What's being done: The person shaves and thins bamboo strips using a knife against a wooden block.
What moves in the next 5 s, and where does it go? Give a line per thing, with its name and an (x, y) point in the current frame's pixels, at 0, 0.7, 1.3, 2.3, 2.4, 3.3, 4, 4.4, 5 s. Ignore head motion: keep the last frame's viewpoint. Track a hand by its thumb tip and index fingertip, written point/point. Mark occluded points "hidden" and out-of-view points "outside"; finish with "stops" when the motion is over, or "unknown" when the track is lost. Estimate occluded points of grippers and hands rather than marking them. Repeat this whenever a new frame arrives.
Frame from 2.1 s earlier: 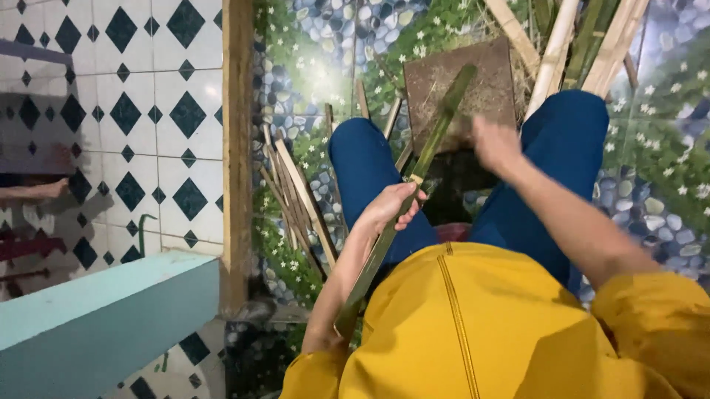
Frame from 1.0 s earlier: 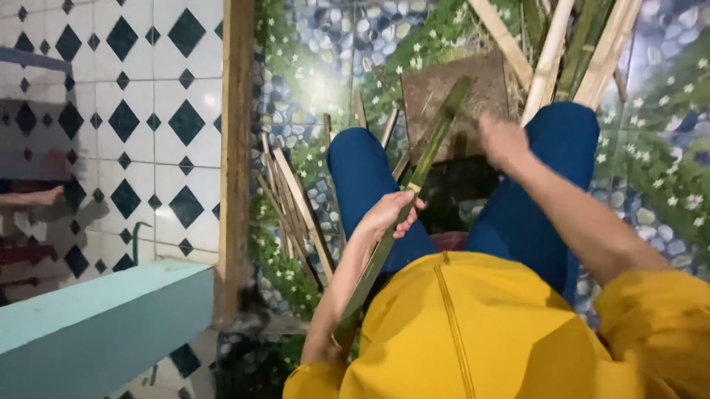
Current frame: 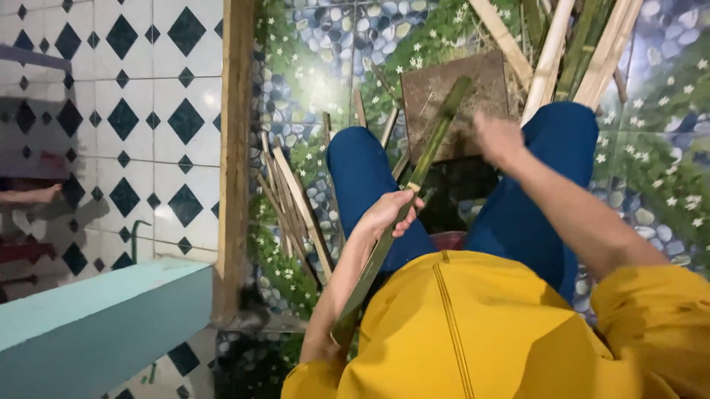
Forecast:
dark-bladed knife: (459, 114) (457, 115) (451, 104) (446, 119) (466, 104) (468, 97) (458, 102) (460, 91) (458, 106)
left hand: (408, 191)/(419, 203) (407, 192)/(417, 203) (407, 190)/(417, 201) (421, 165)/(425, 168) (423, 167)/(427, 170) (422, 168)/(427, 173) (421, 169)/(425, 172) (422, 168)/(428, 172) (417, 174)/(421, 178)
right hand: (483, 134)/(483, 123) (477, 137)/(480, 131) (479, 124)/(479, 119) (469, 141)/(477, 135) (483, 123)/(488, 120) (489, 118)/(492, 113) (485, 128)/(484, 121) (486, 112)/(487, 107) (481, 129)/(483, 122)

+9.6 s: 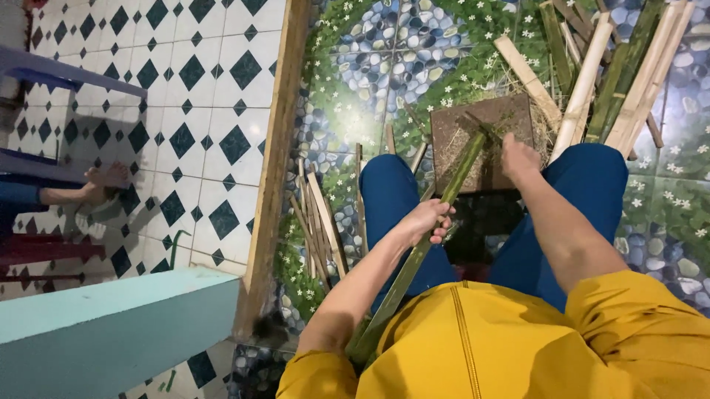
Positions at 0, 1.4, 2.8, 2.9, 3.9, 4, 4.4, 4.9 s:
dark-bladed knife: (489, 130) (490, 127) (470, 155) (466, 161) (478, 141) (482, 140) (488, 139) (494, 130)
left hand: (445, 204)/(451, 211) (453, 206)/(458, 211) (445, 204)/(437, 202) (444, 203)/(435, 202) (445, 204)/(448, 207) (445, 205)/(442, 205) (445, 205)/(448, 210) (443, 205)/(447, 210)
right hand: (508, 157)/(511, 148) (504, 157)/(512, 145) (493, 176)/(497, 171) (490, 182)/(494, 176) (505, 165)/(503, 151) (505, 164)/(505, 158) (509, 158)/(510, 153) (512, 153)/(516, 147)

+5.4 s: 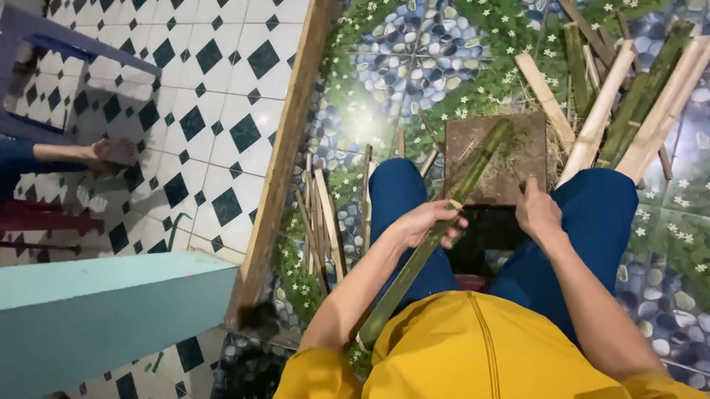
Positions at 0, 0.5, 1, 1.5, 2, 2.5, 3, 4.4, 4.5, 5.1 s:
dark-bladed knife: (521, 188) (485, 177) (473, 184) (463, 187) (472, 167) (487, 158) (499, 151) (496, 152) (493, 157) (486, 161)
right hand: (518, 191)/(527, 194) (502, 205)/(506, 193) (493, 206)/(495, 200) (495, 211)/(491, 204) (501, 193)/(498, 183) (510, 189)/(511, 182) (521, 183)/(520, 174) (516, 184)/(521, 171) (506, 190)/(514, 174) (507, 192)/(509, 183)

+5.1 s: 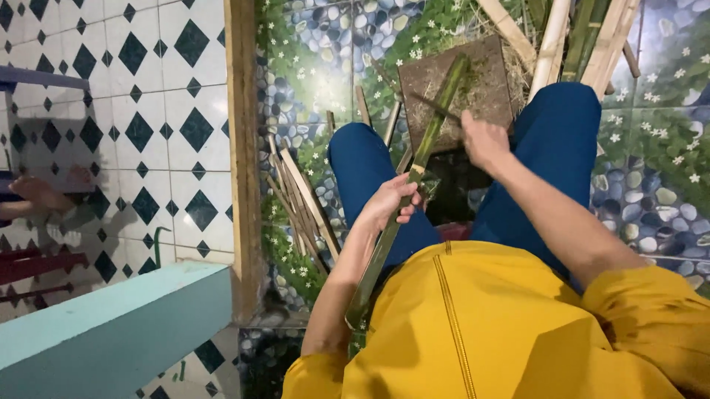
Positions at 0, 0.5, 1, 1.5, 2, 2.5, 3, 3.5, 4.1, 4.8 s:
green bamboo strip: (409, 188) (409, 191) (413, 154) (429, 130) (423, 129) (431, 128) stops
dark-bladed knife: (443, 110) (482, 84) (470, 134) (450, 121) (419, 151) (434, 135) (438, 113) (433, 130) (418, 136) (428, 125)
left hand: (412, 184)/(412, 174) (412, 186)/(411, 176) (402, 196)/(409, 177) (421, 174)/(422, 164) (419, 174)/(416, 163) (425, 174)/(425, 165) (428, 175)/(432, 165) (424, 170)/(428, 160) (422, 172)/(416, 162) (425, 174)/(430, 164)
right hand: (469, 137)/(469, 128) (495, 113)/(500, 104) (474, 144)/(485, 143) (476, 143)/(478, 134) (453, 170)/(449, 159) (465, 156)/(463, 144) (470, 137)/(469, 128) (467, 153)/(465, 144) (457, 153)/(451, 146) (465, 149)/(462, 141)

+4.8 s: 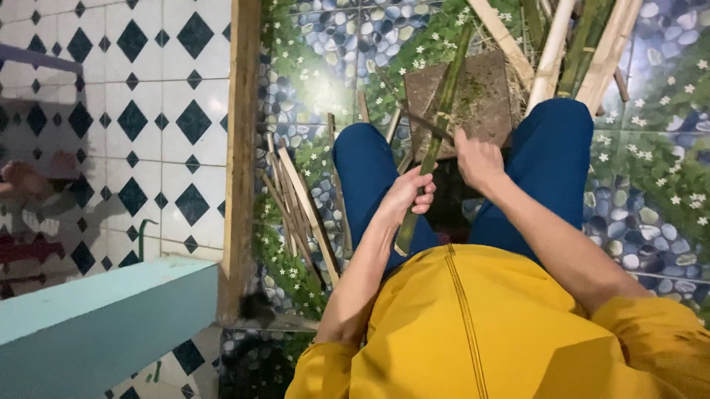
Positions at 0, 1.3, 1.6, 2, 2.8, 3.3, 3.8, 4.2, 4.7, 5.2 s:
green bamboo strip: (438, 133) (448, 124) (468, 61) (373, 46) (379, 157) (420, 195) (417, 198) stops
dark-bladed knife: (433, 129) (486, 83) (490, 36) (441, 71) (467, 76) (452, 111) (449, 150) (440, 142) (446, 130) (469, 111)
left hand: (430, 174)/(434, 166) (435, 166)/(443, 169) (450, 149)/(448, 140) (446, 122)/(451, 127) (405, 152)/(417, 126) (431, 178)/(436, 180) (431, 174)/(437, 180) (429, 175)/(436, 181) (430, 180)/(438, 185) (427, 181)/(437, 185)
right hand: (468, 154)/(464, 146) (470, 114)/(470, 117) (465, 76)/(473, 77) (440, 109)/(439, 87) (465, 101)/(477, 110) (454, 122)/(458, 116) (464, 166)/(473, 156) (469, 163)/(469, 157) (474, 151)/(475, 146) (492, 139)/(492, 129)

